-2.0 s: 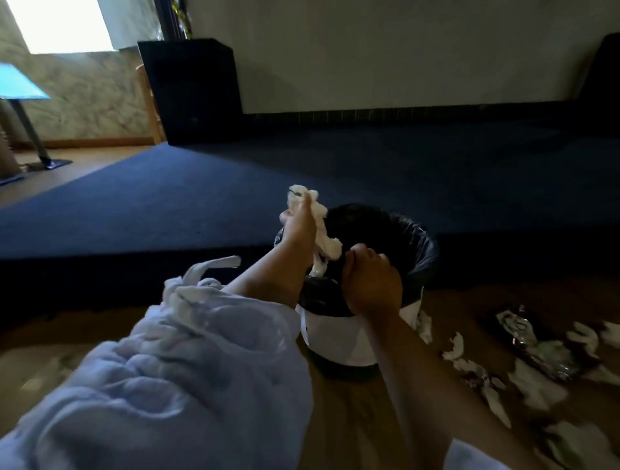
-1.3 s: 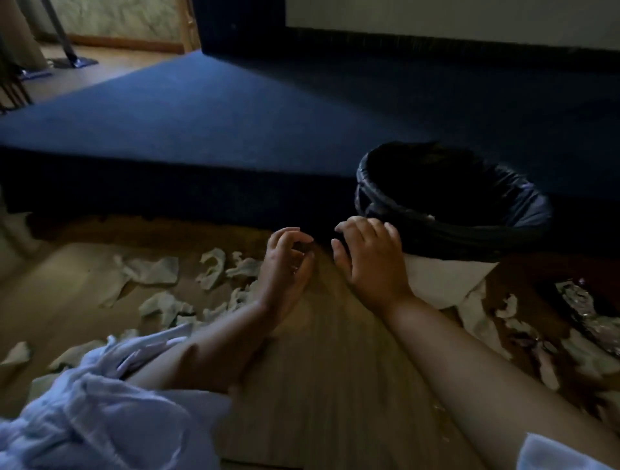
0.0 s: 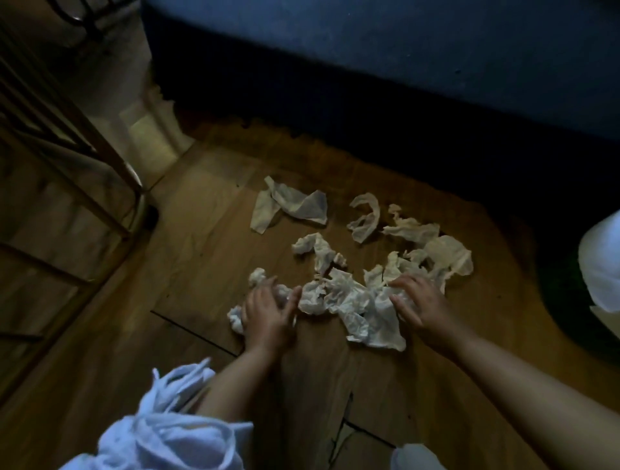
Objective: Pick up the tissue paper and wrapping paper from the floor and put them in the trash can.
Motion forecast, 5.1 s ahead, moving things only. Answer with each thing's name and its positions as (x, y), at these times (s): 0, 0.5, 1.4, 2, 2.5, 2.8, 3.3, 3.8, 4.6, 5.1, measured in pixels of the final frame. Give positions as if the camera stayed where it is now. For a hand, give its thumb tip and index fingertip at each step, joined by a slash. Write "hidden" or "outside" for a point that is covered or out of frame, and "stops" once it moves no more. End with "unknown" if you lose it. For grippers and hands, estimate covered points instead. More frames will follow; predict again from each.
wad of white tissues: (276, 296) (328, 303) (333, 272) (344, 277) (361, 277) (500, 217) outside hidden hidden hidden
large wad of white tissues: (397, 286) (407, 283) (426, 271) (436, 250) (449, 291) outside outside outside hidden hidden
flat folded white tissue: (288, 203) (288, 203) (288, 203) (288, 203) (288, 203) (288, 203) (288, 203) (288, 203) (287, 207) (314, 225)
left hand: (301, 287)/(278, 276) (342, 321)/(320, 283) (336, 252)/(328, 253) (355, 289)/(347, 262) (370, 267)/(354, 265) (508, 210)/(494, 212) outside outside/(619, 198) (313, 217)/(297, 194) (309, 235)/(307, 226)
right hand: (390, 295)/(387, 282) (390, 313)/(392, 277) (430, 266)/(424, 259) (437, 247)/(446, 237) (444, 284)/(443, 279) outside outside outside (403, 250)/(398, 251) (354, 232)/(350, 222)

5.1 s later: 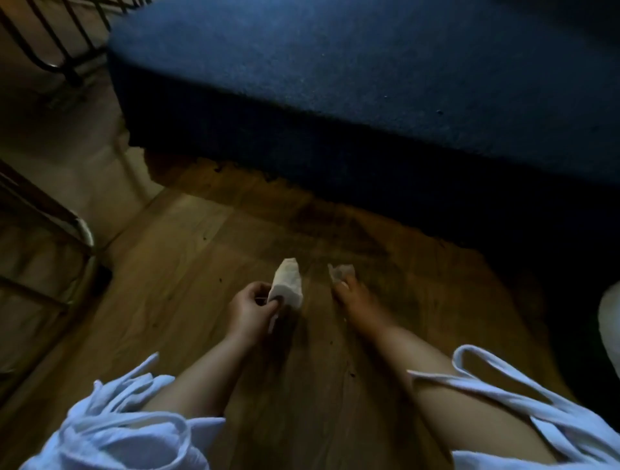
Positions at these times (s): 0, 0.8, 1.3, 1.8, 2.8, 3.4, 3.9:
flat folded white tissue: (286, 285) outside hidden hidden hidden hidden hidden
curved white tissue scrap: (341, 275) outside hidden hidden hidden hidden hidden
left hand: (278, 299)/(277, 288) outside outside unknown
right hand: (332, 291)/(329, 277) outside unknown

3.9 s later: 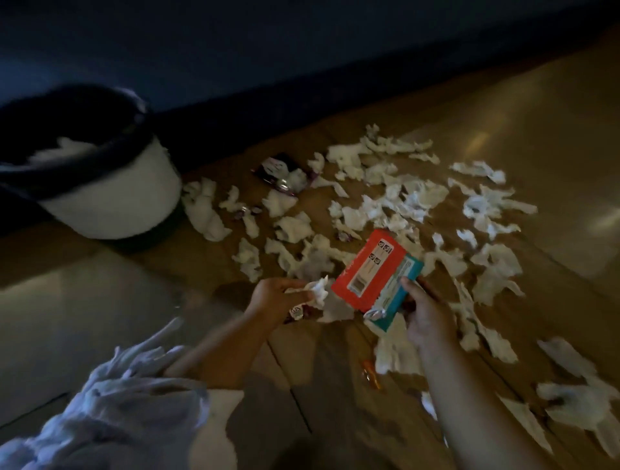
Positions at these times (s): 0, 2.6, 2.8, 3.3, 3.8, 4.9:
red and teal package: (378, 279) (96, 158) (96, 158) (96, 158) hidden hidden
small crumpled white tissue: (248, 260) (252, 264) (233, 246) (82, 91) hidden hidden
small dark candy wrapper: hidden (186, 298) (175, 260) (42, 122) hidden hidden
bunch of tissues with orange wrapper: (395, 349) hidden hidden hidden hidden (402, 338)
left hand: (317, 292)/(308, 282) (192, 297)/(199, 292) (182, 262)/(187, 251) (63, 122)/(48, 114) (111, 121)/(116, 122) (399, 385)/(413, 355)
right hand: (399, 280)/(404, 276) (259, 275)/(258, 265) (234, 258)/(238, 248) (74, 95)/(84, 82) (160, 138)/(155, 131) (444, 400)/(485, 384)

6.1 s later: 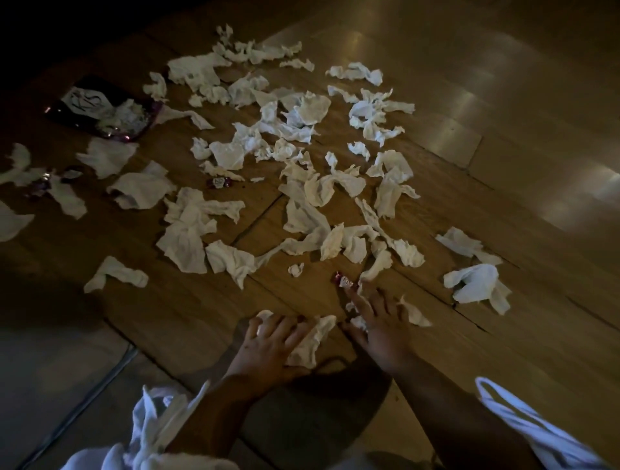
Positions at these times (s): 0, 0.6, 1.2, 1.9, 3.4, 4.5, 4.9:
bunch of tissues with orange wrapper: (305, 339) (230, 259) (235, 275) outside outside hidden hidden
bunch of white tissue scraps: (360, 308) (331, 244) (316, 270) (110, 243) outside hidden hidden
bunch of torn white tissues: (114, 274) (114, 274) (114, 274) (114, 274) (114, 274) (114, 274) (150, 258)
left hand: (310, 371)/(300, 330) (237, 260)/(223, 244) (235, 278)/(223, 265) outside outside outside unknown
right hand: (342, 323)/(348, 286) (325, 236)/(335, 221) (283, 288)/(293, 270) (85, 200)/(106, 218) outside outside (135, 204)/(127, 202)

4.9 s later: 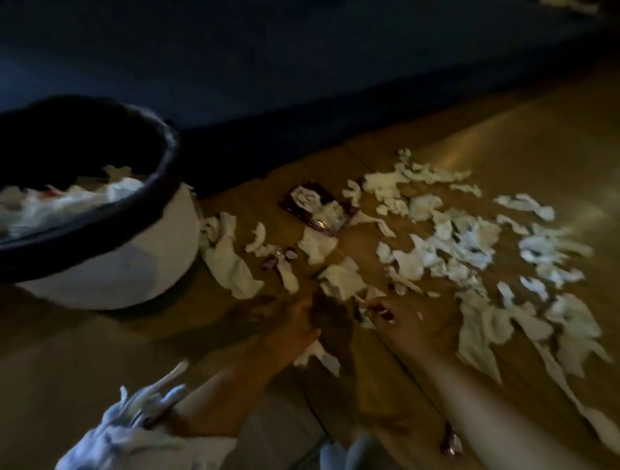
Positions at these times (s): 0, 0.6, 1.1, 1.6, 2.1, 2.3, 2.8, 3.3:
bunch of torn white tissues: (331, 341) (348, 326) (383, 331) (338, 287) (346, 313) (332, 305) (237, 230) (14, 156)
long white tissue piece: (477, 334) (477, 334) (474, 329) (440, 339) (402, 339) (414, 328) (299, 250) (56, 151)
right hand: (367, 310)/(359, 306) (442, 431)/(444, 409) (475, 353)/(473, 353) (440, 371)/(438, 372) (403, 334)/(407, 314) (389, 337)/(384, 327) (289, 242)/(289, 242) (7, 97)/(17, 103)

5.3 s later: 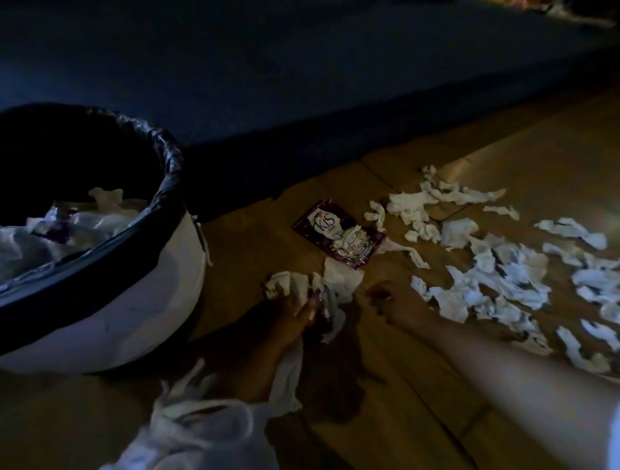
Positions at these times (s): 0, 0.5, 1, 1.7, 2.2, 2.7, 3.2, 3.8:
large white tissue sheet: (288, 334) (306, 336) (324, 337) (327, 334) (337, 352) (339, 294) (85, 101) (12, 221)
tissue scraps with purple candy wrapper: (341, 280) (348, 297) (356, 315) (386, 325) (361, 328) (395, 283) (177, 86) (89, 219)

